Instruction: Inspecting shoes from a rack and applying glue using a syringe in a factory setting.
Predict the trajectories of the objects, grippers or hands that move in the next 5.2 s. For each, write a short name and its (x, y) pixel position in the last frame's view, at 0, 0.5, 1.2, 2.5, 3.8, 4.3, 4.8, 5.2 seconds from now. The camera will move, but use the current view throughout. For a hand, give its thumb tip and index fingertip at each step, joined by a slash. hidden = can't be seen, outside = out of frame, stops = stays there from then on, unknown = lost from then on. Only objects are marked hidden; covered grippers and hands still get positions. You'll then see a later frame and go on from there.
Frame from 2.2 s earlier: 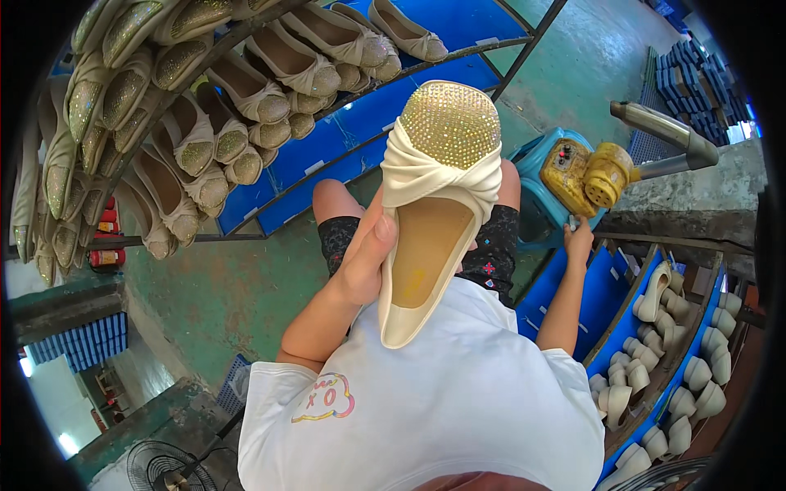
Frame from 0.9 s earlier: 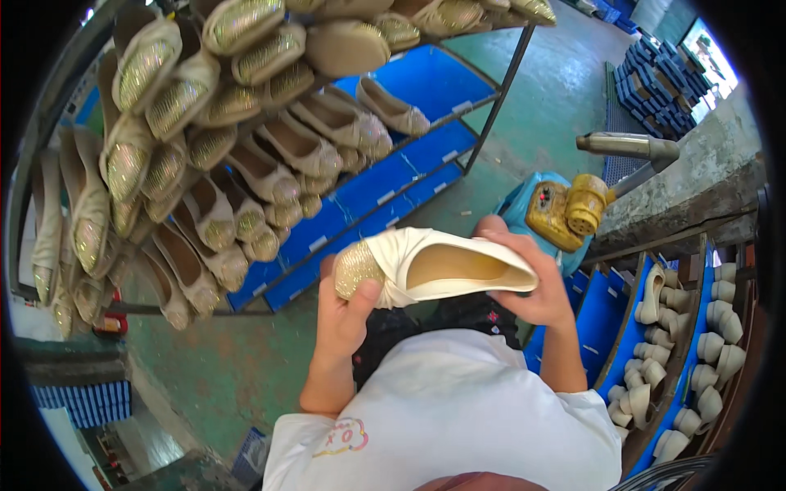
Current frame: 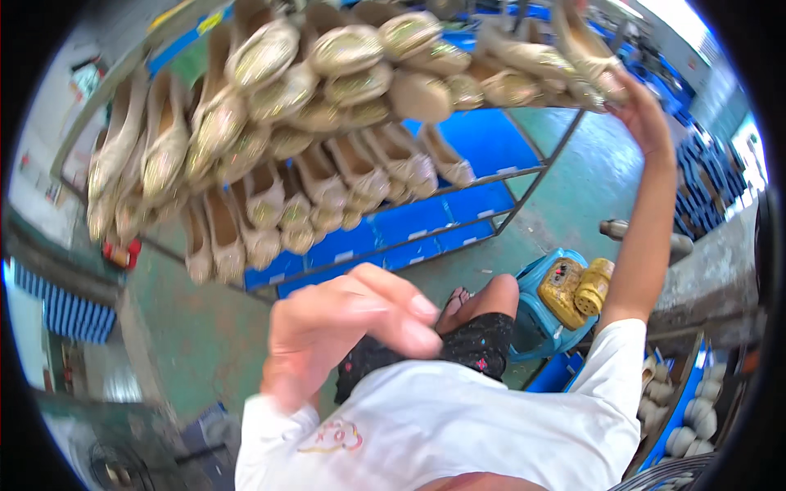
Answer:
cream shoe with gold rhinestone toe: (587, 52) (564, 48) (542, 36) hidden hidden hidden hidden hidden
cream shoe with gold rhinestone toe: (264, 194) (264, 194) (258, 193) (496, 278) (554, 236) (505, 287) (518, 326) (475, 365)
left hand: (304, 396)/(371, 270) outside (258, 213)/(274, 217) (436, 308)/(428, 271) (426, 319)/(429, 308) (501, 295)/(499, 260) (512, 323)/(517, 306) (474, 367)/(479, 343)
right hand: (624, 74)/(607, 67) (600, 69)/(607, 74) (469, 292)/(467, 287) (510, 267)/(515, 243) (572, 232)/(581, 225) (486, 291)/(501, 274) (498, 328)/(511, 308) (474, 358)/(488, 342)

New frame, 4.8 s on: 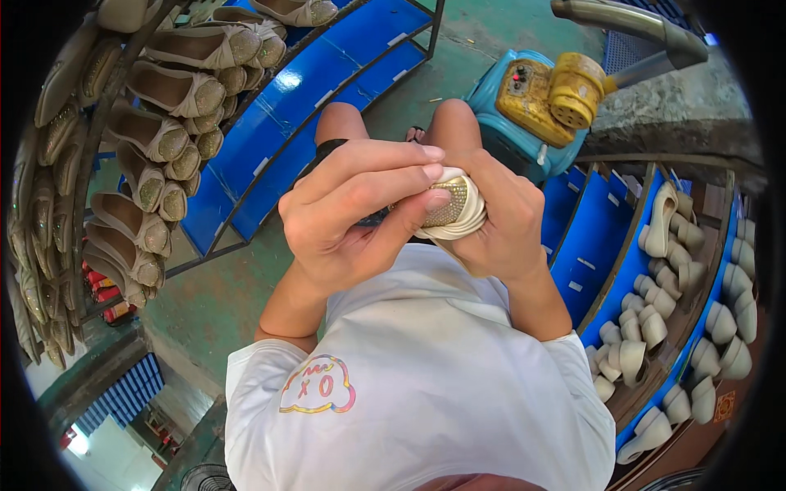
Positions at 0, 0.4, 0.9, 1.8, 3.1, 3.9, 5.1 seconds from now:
cream shoe with gold rhinestone toe: (450, 205) (351, 410) (299, 416) (251, 339) (311, 160) (344, 172) (479, 147)
left hand: (439, 200)/(430, 170) (401, 284)/(386, 255) (365, 310)/(344, 288) (335, 296)/(309, 259) (385, 204)/(365, 146) (392, 214)/(383, 167) (380, 159)/(398, 113)
right hand: (432, 200)/(438, 167) (411, 257)/(412, 238) (385, 285)/(373, 272) (348, 267)/(333, 252) (380, 184)/(392, 119) (400, 198)/(403, 159) (421, 261)/(427, 185)

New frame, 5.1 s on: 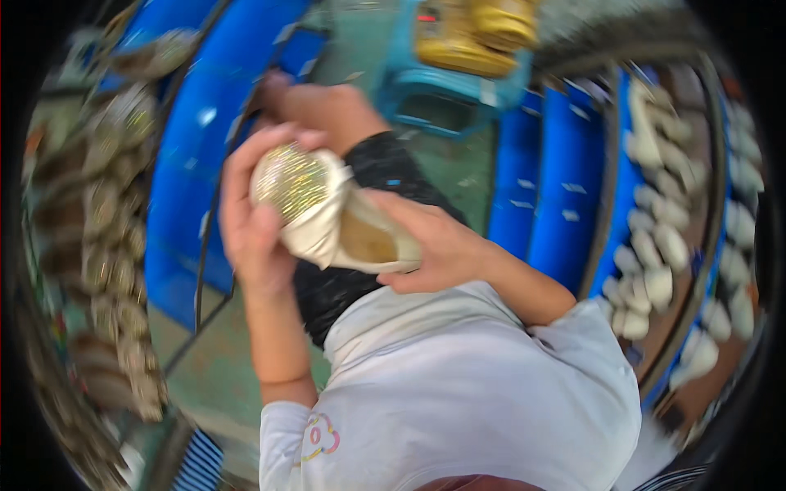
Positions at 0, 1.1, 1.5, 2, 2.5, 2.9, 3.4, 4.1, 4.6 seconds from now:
cream shoe with gold rhinestone toe: (332, 211) (595, 122) (586, 126) stops
cream shoe with gold rhinestone toe: hidden (78, 224) (78, 217) (121, 254) (211, 316) (213, 311) (218, 310) (221, 320) (279, 156)
left hand: (267, 211)/(281, 126) (196, 241)/(203, 225) (95, 219)/(118, 187) (181, 289)/(171, 258) (255, 315)/(210, 283) (264, 305)/(223, 294) (279, 307)/(221, 276) (283, 302)/(225, 285) (248, 301)/(195, 253)
right hand: (391, 276)/(360, 190) (587, 112)/(583, 112) (505, 133)/(507, 124) (355, 182)/(341, 166) (290, 234)/(241, 226) (306, 234)/(254, 228) (299, 242)/(259, 226) (290, 270)/(265, 241) (319, 111)/(296, 84)

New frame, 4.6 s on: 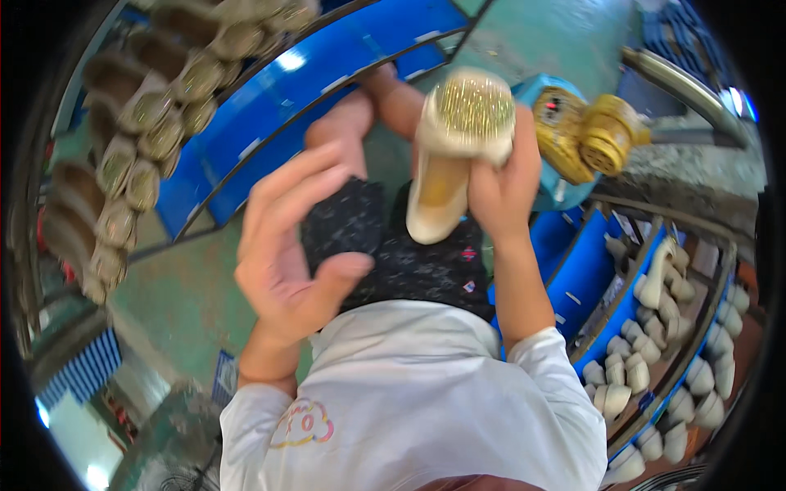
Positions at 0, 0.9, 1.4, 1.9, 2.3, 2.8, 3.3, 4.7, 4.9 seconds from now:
cream shoe with gold rhinestone toe: (457, 150) (444, 180) (375, 264) (402, 238) (392, 229) (379, 225) (359, 233) (564, 262) (592, 270)
left hand: (378, 251)/(337, 170) (385, 221)/(359, 150) (389, 248)/(365, 223) (398, 292)/(392, 153) (404, 288)/(367, 181) (405, 277)/(354, 184) (401, 275)/(340, 193) (464, 224)/(459, 182) (430, 191)/(427, 163)
right hand: (479, 134)/(479, 102) (448, 172)/(448, 127) (395, 240)/(379, 199) (385, 255)/(426, 175) (435, 270)/(442, 175) (424, 242)/(445, 182) (406, 237)/(425, 198) (557, 256)/(553, 255) (593, 260)/(587, 261)

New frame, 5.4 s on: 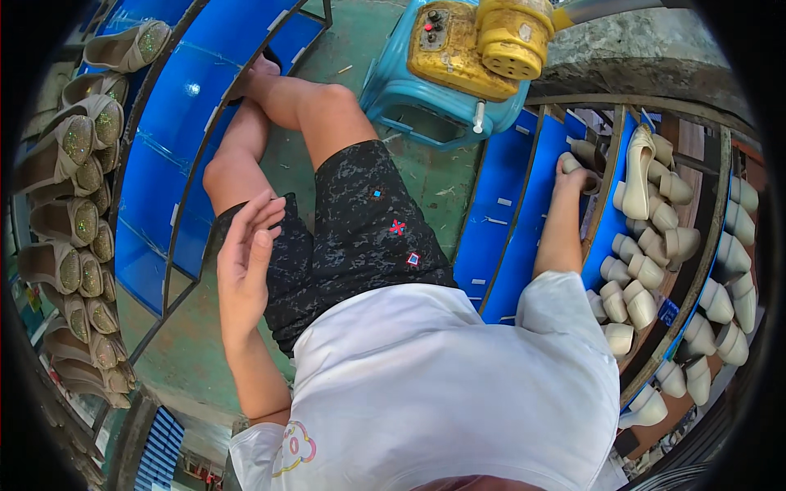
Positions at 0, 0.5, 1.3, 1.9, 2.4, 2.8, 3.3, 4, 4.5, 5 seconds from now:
cream shoe with gold rhinestone toe: (578, 172) (475, 146) outside outside outside (345, 30) (290, 224) (347, 256) (338, 261) (337, 262)
left hand: (264, 226)/(269, 194) (363, 238)/(361, 194) (294, 265)/(290, 232) (296, 266)/(293, 234) (297, 265)/(294, 232) (262, 251)/(247, 215) (287, 263)/(282, 221) (321, 246)/(315, 240) (314, 254)/(310, 252) (315, 253)/(309, 251)
right hand: (582, 165)/(576, 159) (491, 197)/(472, 174) outside outside outside (386, 69)/(354, 64) (321, 259)/(302, 229) (330, 243)/(327, 238) (323, 250)/(322, 244) (325, 250)/(322, 245)

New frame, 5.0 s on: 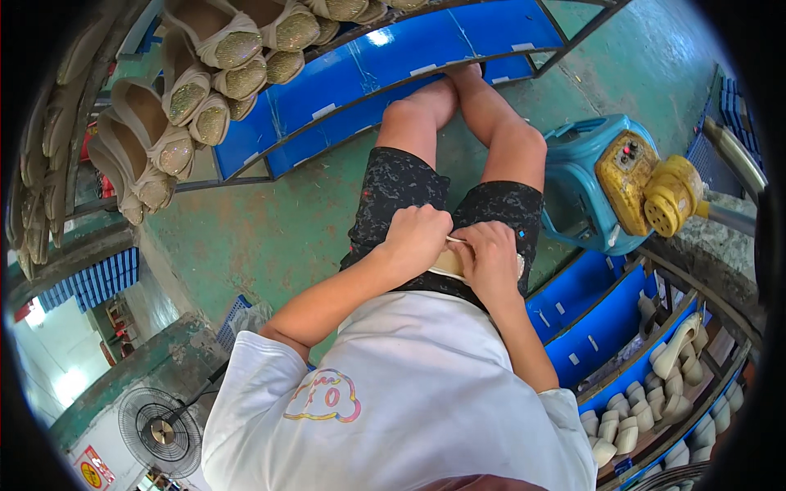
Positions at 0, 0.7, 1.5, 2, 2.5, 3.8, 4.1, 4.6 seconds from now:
cream shoe with gold rhinestone toe: (457, 260) (463, 265) (446, 263) (452, 265) (429, 281) (606, 292) (627, 327) hidden
left hand: (442, 239)/(438, 234) (453, 247)/(452, 239) (438, 244)/(434, 239) (429, 243)/(436, 244) (444, 226)/(458, 242) (477, 157)/(485, 167) (444, 158)/(453, 160) (338, 124)/(358, 117)
right hand: (459, 244)/(460, 238) (472, 246)/(477, 240) (449, 246)/(452, 243) (470, 251)/(471, 245) (475, 248)/(470, 235) (584, 304)/(603, 310) (626, 313)/(631, 330) (617, 280)/(617, 281)

